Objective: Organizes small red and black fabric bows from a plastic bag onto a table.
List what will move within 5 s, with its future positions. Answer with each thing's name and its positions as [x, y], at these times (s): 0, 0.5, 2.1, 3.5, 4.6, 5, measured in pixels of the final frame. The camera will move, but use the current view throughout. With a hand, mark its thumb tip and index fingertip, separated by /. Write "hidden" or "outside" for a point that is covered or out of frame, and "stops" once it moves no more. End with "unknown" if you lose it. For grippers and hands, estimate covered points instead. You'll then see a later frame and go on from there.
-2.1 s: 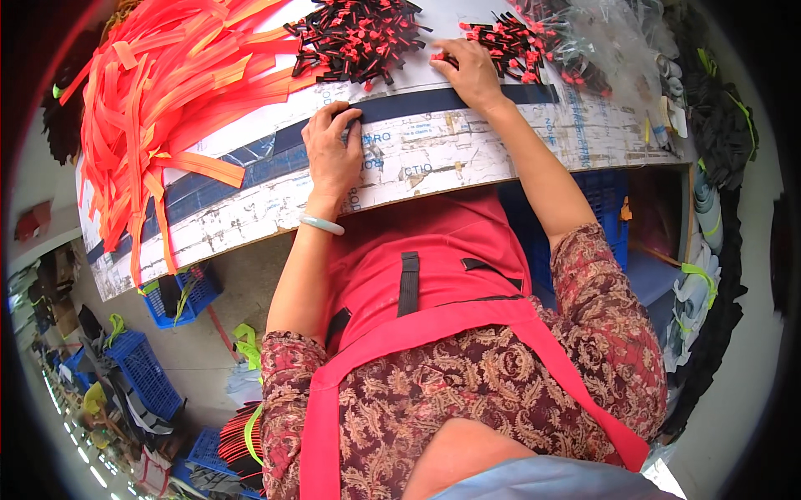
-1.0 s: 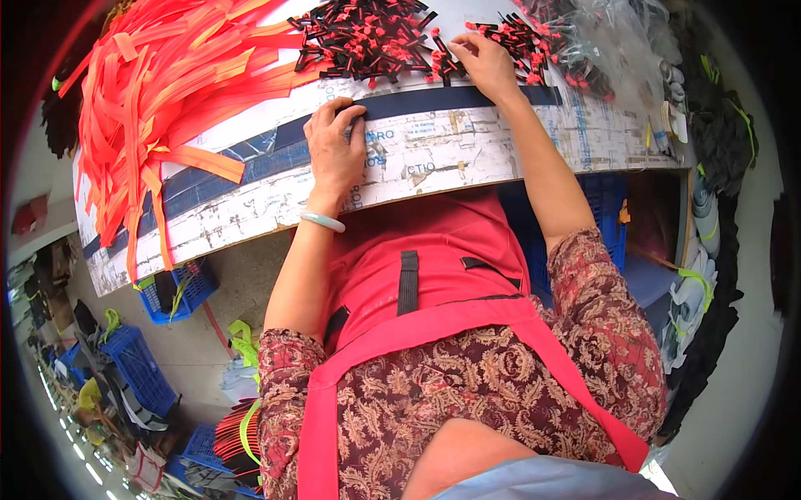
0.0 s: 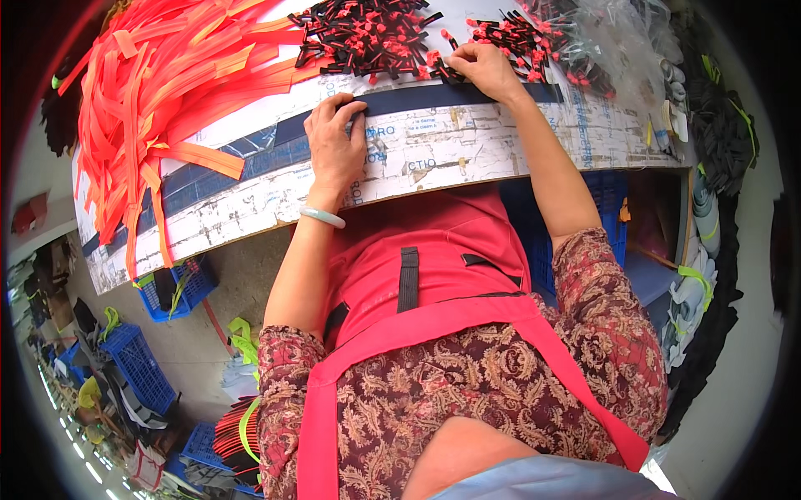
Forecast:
right hand: [442, 62]/[451, 63] [441, 54]/[445, 50] [451, 52]/[457, 47] [472, 31]/[480, 27] [436, 34]/[442, 32] [452, 41]/[455, 40]

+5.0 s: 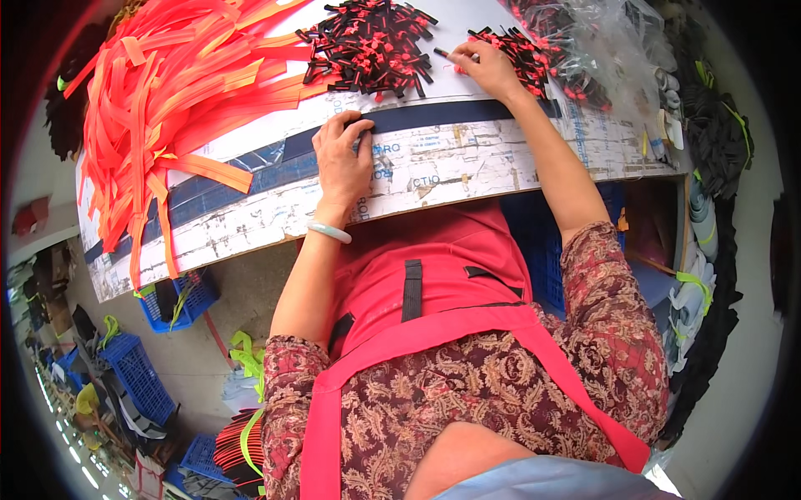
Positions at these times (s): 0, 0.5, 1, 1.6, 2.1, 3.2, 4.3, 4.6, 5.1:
right hand: [454, 59]/[456, 57] [426, 63]/[432, 54] [459, 67]/[464, 67] [434, 82]/[442, 78] [414, 83]/[413, 66] [417, 52]/[422, 44] [443, 76]/[452, 64] [404, 90]/[413, 68] [408, 90]/[411, 73]

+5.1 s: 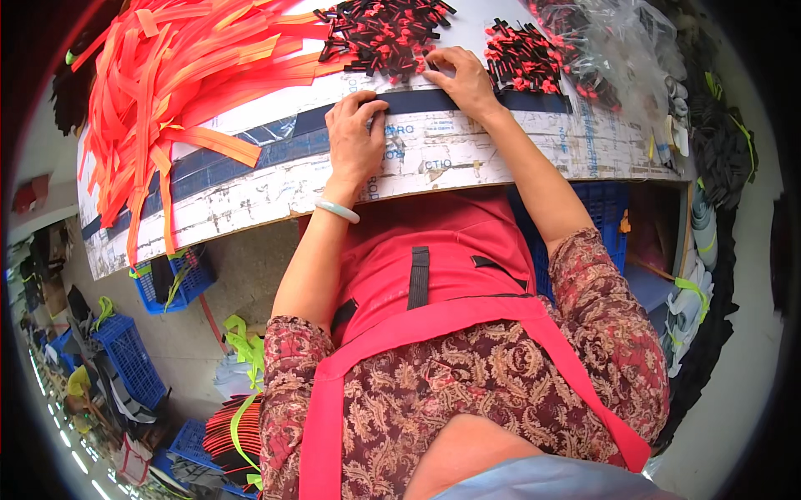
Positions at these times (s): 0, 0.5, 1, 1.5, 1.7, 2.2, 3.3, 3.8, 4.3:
right hand: [424, 75]/[428, 59] [429, 73]/[438, 67] [468, 72]/[467, 66] [491, 60]/[491, 54] [495, 68]/[489, 56] [468, 70]/[462, 65] [471, 62]/[463, 57] [469, 59]/[467, 54] [467, 62]/[472, 58]

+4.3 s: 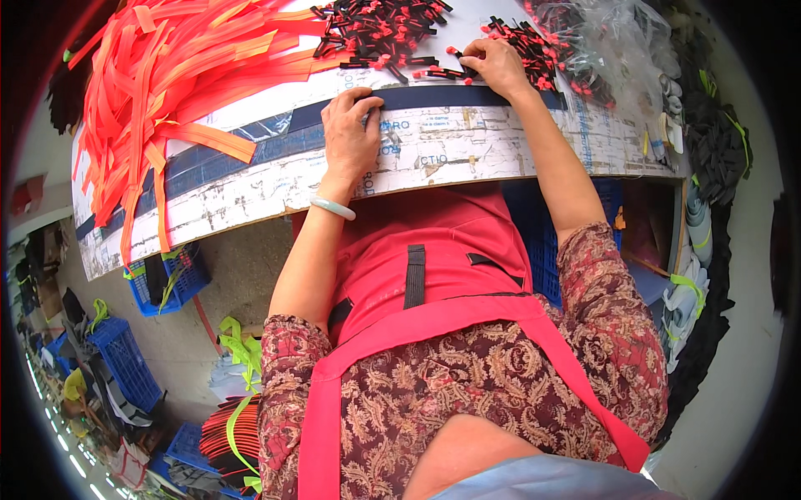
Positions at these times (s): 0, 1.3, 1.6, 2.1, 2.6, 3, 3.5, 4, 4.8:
small red and black bow: [428, 72] [424, 68] [473, 54] hidden hidden hidden hidden hidden hidden
small red and black bow: hidden hidden hidden hidden [390, 82] [390, 82] [390, 82] [472, 70] [446, 72]
right hand: [462, 59]/[467, 55] [429, 67]/[431, 56] [471, 60]/[478, 55] [417, 41]/[421, 23] [451, 59]/[452, 50] [443, 80]/[448, 76] [448, 68]/[449, 60] [478, 74]/[481, 65] [440, 54]/[452, 51]

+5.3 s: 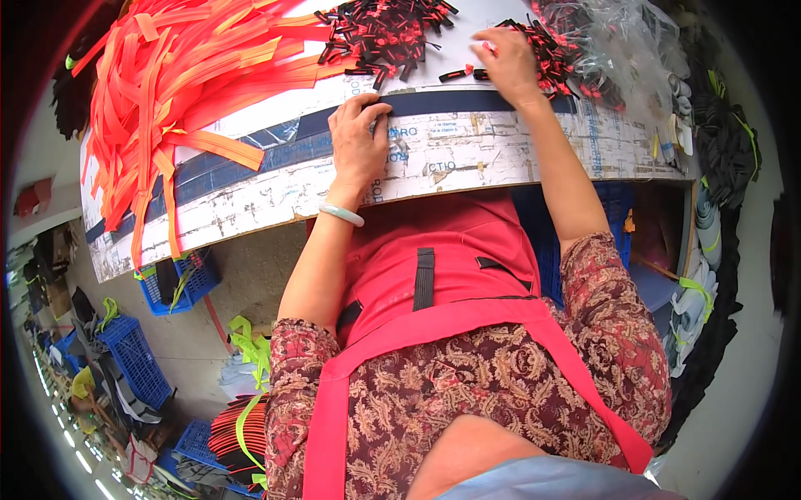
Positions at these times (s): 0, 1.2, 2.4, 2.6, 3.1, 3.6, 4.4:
small red and black bow: [454, 74] [454, 74] [454, 74] [454, 74] [483, 79] hidden hidden
right hand: [471, 47]/[480, 41] [432, 50]/[442, 43] [434, 57]/[442, 55] [463, 64]/[473, 57] [476, 57]/[482, 52] [422, 28]/[425, 17] [461, 53]/[468, 48]

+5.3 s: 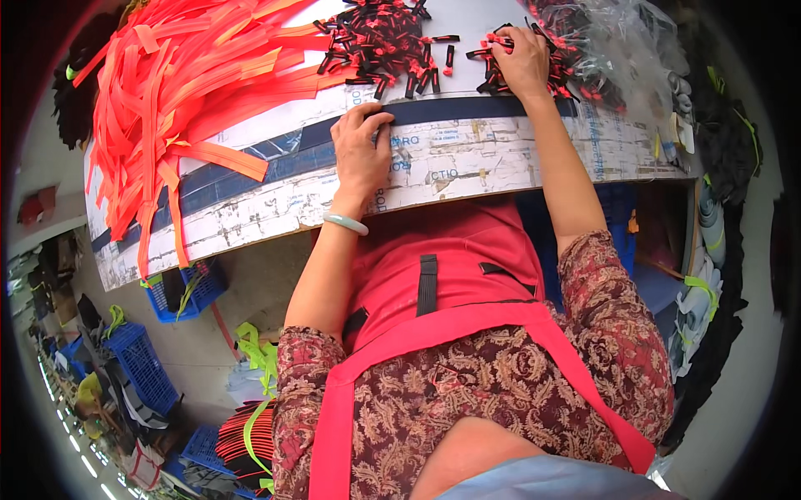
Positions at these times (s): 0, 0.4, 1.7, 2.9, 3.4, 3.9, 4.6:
small red and black bow: hidden hidden hidden [431, 66] [431, 66] [420, 71] [469, 55]
right hand: [491, 42]/[496, 36] [444, 52]/[449, 44] [430, 62]/[439, 52] [451, 57]/[449, 54] [446, 55]/[444, 51] [413, 76]/[419, 67] [464, 59]/[465, 49]

